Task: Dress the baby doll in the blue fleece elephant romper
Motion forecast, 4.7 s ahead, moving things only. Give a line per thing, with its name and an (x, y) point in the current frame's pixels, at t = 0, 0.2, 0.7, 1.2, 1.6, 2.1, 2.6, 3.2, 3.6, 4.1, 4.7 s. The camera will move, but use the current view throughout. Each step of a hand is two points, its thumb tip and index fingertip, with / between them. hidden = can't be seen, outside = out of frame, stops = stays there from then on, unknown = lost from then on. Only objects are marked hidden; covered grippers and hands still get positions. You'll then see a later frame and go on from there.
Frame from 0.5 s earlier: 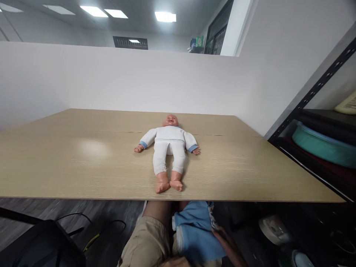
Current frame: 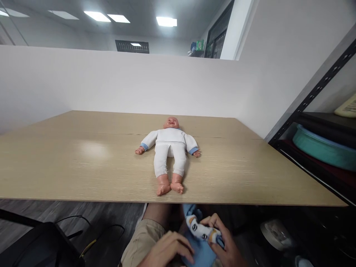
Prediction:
blue fleece elephant romper: (201, 239) (189, 247) (181, 167) (170, 136) (171, 126) (168, 123) (170, 126) (173, 127) (167, 133) (172, 134) (176, 132)
left hand: outside (181, 233)/(188, 217) (169, 178)/(174, 160) (171, 126)/(173, 118) (171, 123)/(171, 120) (171, 114)/(170, 108) (170, 115)/(169, 111) (170, 110)/(169, 105) (168, 119)/(172, 115) (161, 128)/(163, 125) (161, 126)/(165, 126)
right hand: (208, 239)/(208, 232) (199, 252)/(200, 238) (189, 153)/(176, 144) (178, 126)/(177, 125) (181, 118)/(182, 109) (183, 115)/(184, 117) (187, 124)/(188, 125) (188, 135)/(179, 127) (177, 138)/(173, 131) (177, 132)/(171, 129) (182, 131)/(172, 127)

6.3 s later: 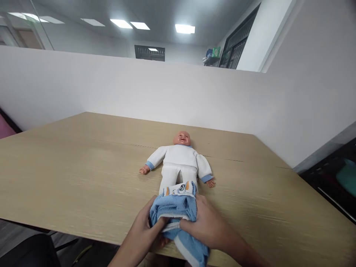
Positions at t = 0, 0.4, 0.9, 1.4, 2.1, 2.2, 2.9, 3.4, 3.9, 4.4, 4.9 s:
blue fleece elephant romper: (178, 214) (178, 202) (174, 206) (173, 210) (176, 193) (176, 194) (185, 194) (190, 194) (191, 193) (191, 189) (192, 187)
left hand: (169, 210)/(170, 200) (169, 192)/(171, 192) (164, 207)/(166, 204) (166, 215)/(166, 203) (159, 188)/(164, 177) (158, 190)/(163, 179) (182, 184)/(182, 179) (191, 185)/(194, 184) (185, 196)/(193, 192) (185, 195)/(194, 192) (193, 186)/(198, 186)
right hand: (184, 220)/(175, 205) (182, 201)/(176, 190) (179, 205)/(174, 197) (177, 211)/(170, 196) (183, 199)/(180, 180) (186, 196)/(184, 186) (199, 186)/(196, 175) (203, 176)/(195, 175) (205, 175)/(196, 174) (207, 186)/(196, 184) (208, 194)/(199, 182)

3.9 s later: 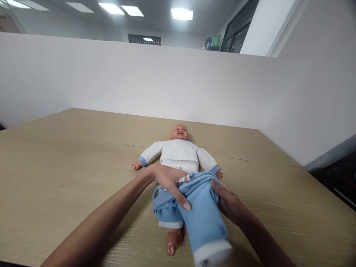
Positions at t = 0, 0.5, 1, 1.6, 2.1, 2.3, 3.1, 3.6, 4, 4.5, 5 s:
blue fleece elephant romper: (192, 206) (191, 203) (192, 199) (191, 223) (196, 231) (195, 231) (187, 210) (181, 193) (180, 201) (179, 199) (175, 192)
baby doll in white outfit: (180, 160) (180, 160) (180, 160) (180, 160) (180, 164) (180, 165) (176, 167) stops
left hand: (184, 214)/(194, 205) (184, 214)/(196, 206) (194, 202)/(200, 197) (191, 222)/(198, 207) (189, 235)/(196, 196) (189, 238)/(194, 203) (182, 222)/(181, 195) (175, 181)/(169, 170) (160, 187)/(161, 187) (165, 163)/(162, 167) (169, 160)/(165, 162)
right hand: (209, 183)/(197, 179) (212, 198)/(198, 193) (213, 210)/(201, 191) (196, 240)/(208, 220) (207, 241)/(210, 227) (204, 241)/(204, 226) (205, 220)/(204, 202) (200, 174)/(198, 176) (199, 180)/(196, 181) (190, 162)/(192, 166) (194, 160)/(194, 162)

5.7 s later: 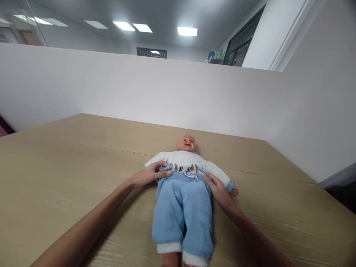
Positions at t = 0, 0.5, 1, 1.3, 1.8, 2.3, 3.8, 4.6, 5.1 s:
blue fleece elephant romper: (184, 204) (182, 207) (181, 206) (182, 202) (183, 203) (182, 199) (187, 193) (188, 197) (187, 199)
left hand: (172, 173)/(170, 172) (169, 176)/(166, 179) unknown
right hand: (202, 174)/(200, 178) (202, 179)/(198, 177) (202, 180)/(200, 187) (206, 173)/(198, 172) (209, 177)/(198, 177) (207, 173)/(201, 170) unknown

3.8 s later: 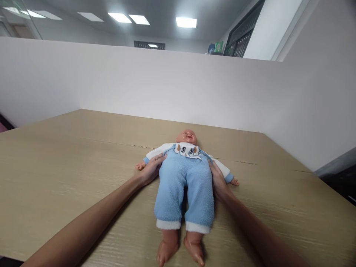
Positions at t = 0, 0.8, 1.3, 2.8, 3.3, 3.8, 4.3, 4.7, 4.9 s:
blue fleece elephant romper: (186, 182) (187, 184) (186, 186) (184, 186) (185, 187) (185, 187) (187, 187) (187, 191) (185, 189)
left hand: (169, 159)/(167, 160) (166, 153)/(168, 153) (165, 155)/(167, 152) unknown

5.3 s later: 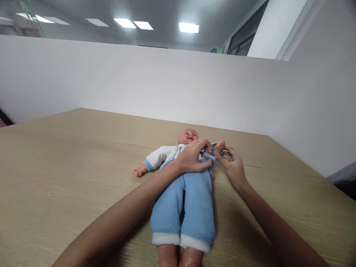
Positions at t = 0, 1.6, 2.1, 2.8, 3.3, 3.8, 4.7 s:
left hand: (210, 159)/(210, 154) (202, 149)/(200, 146) (201, 151)/(201, 149) (202, 145)/(200, 146) (165, 159)/(166, 161) (163, 161)/(166, 164) (165, 161)/(164, 167)

